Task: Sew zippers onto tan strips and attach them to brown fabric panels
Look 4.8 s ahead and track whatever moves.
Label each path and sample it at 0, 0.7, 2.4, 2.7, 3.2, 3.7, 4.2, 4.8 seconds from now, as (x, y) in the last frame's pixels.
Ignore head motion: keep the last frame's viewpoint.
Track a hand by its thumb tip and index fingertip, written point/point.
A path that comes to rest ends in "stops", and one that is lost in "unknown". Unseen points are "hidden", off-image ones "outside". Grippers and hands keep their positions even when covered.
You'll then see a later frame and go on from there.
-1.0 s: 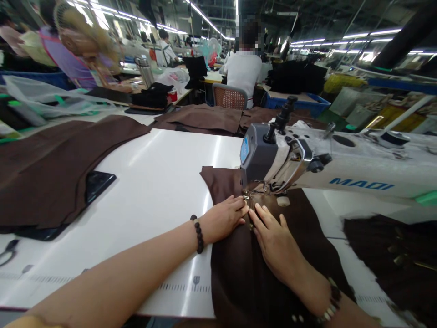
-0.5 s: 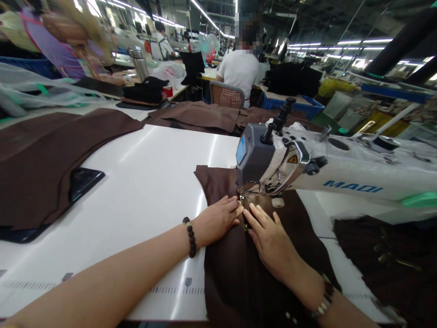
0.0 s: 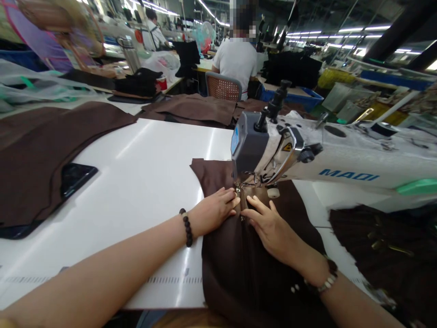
brown fabric panel with zipper: (249, 242) (254, 261) (284, 268) (277, 281) (258, 271) (254, 267) (252, 272) (250, 254)
left hand: (236, 212)/(241, 200) (204, 323)/(225, 280) (256, 305)/(247, 309) (251, 305)/(241, 310) (233, 261)/(225, 252) outside/(238, 265) (241, 310)/(242, 266) (247, 303)/(246, 266)
right hand: (253, 218)/(240, 214) (260, 218)/(252, 227) (294, 312)/(287, 282) outside/(271, 284) outside outside/(234, 311) (255, 274)/(244, 249) (252, 234)/(245, 224)

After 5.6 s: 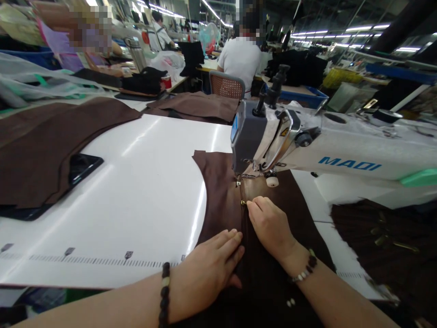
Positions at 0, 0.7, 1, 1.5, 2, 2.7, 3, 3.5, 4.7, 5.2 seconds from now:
brown fabric panel with zipper: (250, 235) (250, 234) (249, 233) (249, 224) (248, 220) (249, 216) (247, 217) (246, 216) (247, 194) (246, 192)
left hand: (244, 284)/(244, 249) (245, 282)/(243, 247) (244, 277)/(243, 242) (244, 262)/(242, 231) (242, 252)/(242, 222) (242, 240)/(242, 214) (240, 244)/(242, 220) (238, 247)/(242, 223) (238, 217)/(242, 201) (238, 213)/(241, 197)
right hand: (251, 208)/(248, 212) (252, 211)/(244, 205) (250, 206)/(244, 204) (249, 195)/(244, 194) (250, 189)/(244, 188) (251, 183)/(245, 184) (247, 206)/(246, 189) (247, 208)/(245, 191) (249, 185)/(245, 190) (250, 185)/(245, 189)

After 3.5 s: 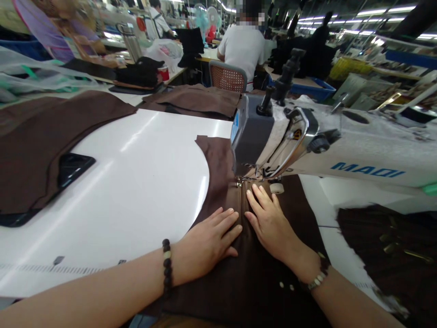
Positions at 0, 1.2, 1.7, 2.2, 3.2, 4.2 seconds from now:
brown fabric panel with zipper: (247, 220) (248, 197) (247, 194) (247, 190) (248, 192) (264, 215)
left hand: (238, 255)/(242, 229) (239, 222)/(243, 205) (238, 218)/(242, 200) (239, 206)/(241, 192) (229, 197)/(234, 190) (236, 223)/(237, 200)
right hand: (248, 212)/(246, 193) (250, 187)/(246, 192) (251, 186)/(246, 190) (248, 184)/(252, 181) (255, 189)/(255, 186) (271, 241)/(271, 214)

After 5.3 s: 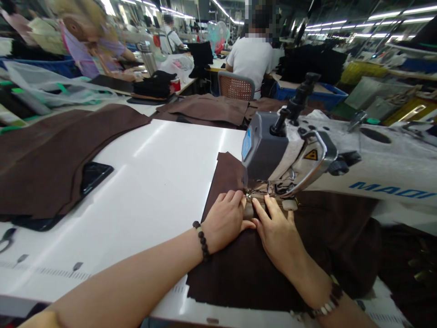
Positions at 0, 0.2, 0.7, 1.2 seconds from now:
left hand: (259, 229)/(245, 202) (258, 228)/(245, 201) (258, 222)/(245, 198) (256, 220)/(245, 198)

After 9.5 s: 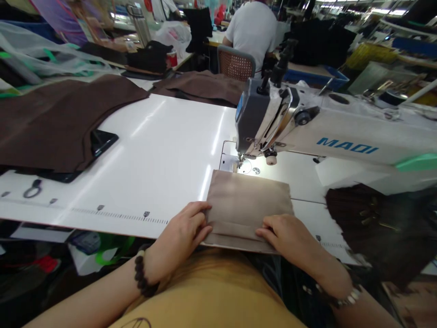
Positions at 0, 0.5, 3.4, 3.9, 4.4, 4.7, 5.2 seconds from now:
tan fabric piece: (247, 210) (255, 212) hidden hidden hidden (265, 207) (257, 210)
brown zipper with brass pull: hidden hidden hidden (377, 228) (361, 207) (236, 200) (236, 202)
left hand: (209, 224)/(203, 234) (204, 220)/(217, 213) unknown
right hand: (259, 228)/(268, 238) (257, 232)/(252, 227) (416, 221)/(399, 211) (387, 240)/(368, 235) (373, 210)/(366, 198) (243, 210)/(234, 213) (246, 188)/(241, 192)

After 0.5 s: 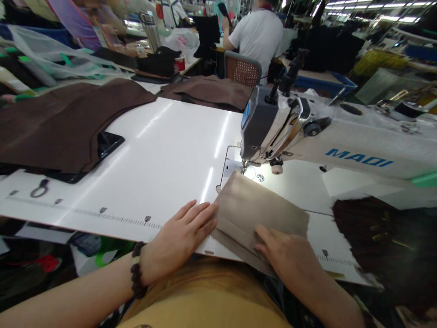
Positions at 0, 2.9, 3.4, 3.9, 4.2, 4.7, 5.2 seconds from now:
tan fabric piece: (258, 221) hidden hidden hidden (269, 217) (261, 219) (264, 223)
brown zipper with brass pull: hidden hidden (390, 244) (374, 223) (239, 208) (238, 210) (240, 215)
right hand: (260, 242)/(255, 236) (435, 240)/(415, 228) (401, 259)/(379, 251) (387, 227)/(379, 214) (246, 219)/(237, 221) (249, 195)/(244, 199) (246, 195)/(242, 183)

